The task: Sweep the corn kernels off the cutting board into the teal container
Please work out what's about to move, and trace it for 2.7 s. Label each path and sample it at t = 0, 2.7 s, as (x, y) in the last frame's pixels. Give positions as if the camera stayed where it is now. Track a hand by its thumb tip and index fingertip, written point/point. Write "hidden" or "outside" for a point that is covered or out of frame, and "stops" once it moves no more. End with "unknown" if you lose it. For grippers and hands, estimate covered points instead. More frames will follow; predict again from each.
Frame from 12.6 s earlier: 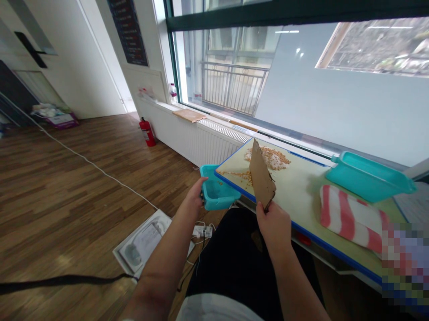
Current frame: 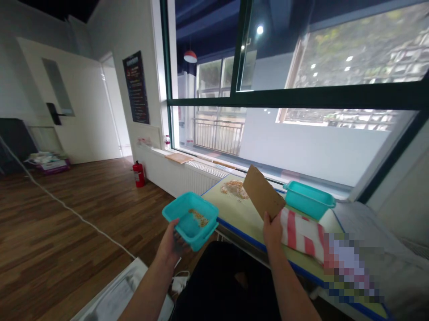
teal plastic container: (191, 219) (217, 252)
brown cardboard piece: (263, 193) (250, 191)
left hand: (180, 219)/(185, 222) (206, 257)/(205, 256)
right hand: (268, 213)/(270, 212) (267, 201)/(264, 197)

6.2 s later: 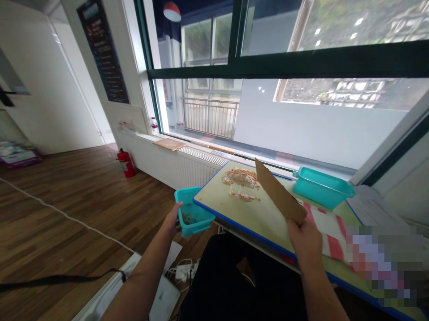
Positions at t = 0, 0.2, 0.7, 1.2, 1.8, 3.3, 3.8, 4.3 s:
brown cardboard piece: (280, 194) (289, 205) (276, 207) (258, 202) (247, 200) (223, 200) (213, 204) (210, 203)
right hand: (291, 219)/(291, 225) (295, 233)/(296, 240) (277, 235)/(278, 241) (259, 229)/(259, 235) (247, 227)/(247, 229) (219, 229)/(219, 228) (210, 236)/(210, 234) (209, 236)/(210, 238)

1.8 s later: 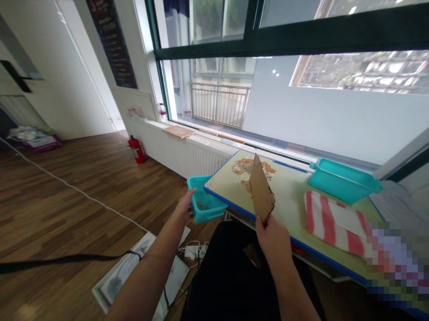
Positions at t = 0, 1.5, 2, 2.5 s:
brown cardboard piece: (261, 190) (236, 189) (226, 192) (222, 191)
right hand: (261, 217)/(260, 219) (231, 217)/(231, 216) (223, 223)/(222, 221) (223, 223)/(222, 225)

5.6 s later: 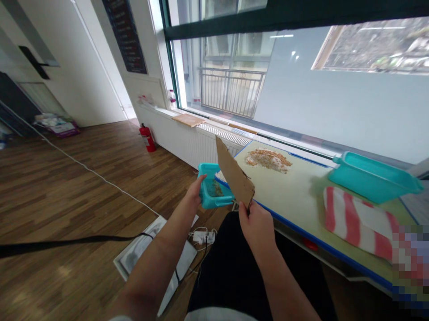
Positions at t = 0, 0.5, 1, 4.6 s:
brown cardboard piece: (235, 175) (258, 186) (233, 183) (255, 156)
right hand: (243, 203)/(242, 204) (259, 216)/(260, 220) (236, 214)/(235, 211) (272, 171)/(269, 169)

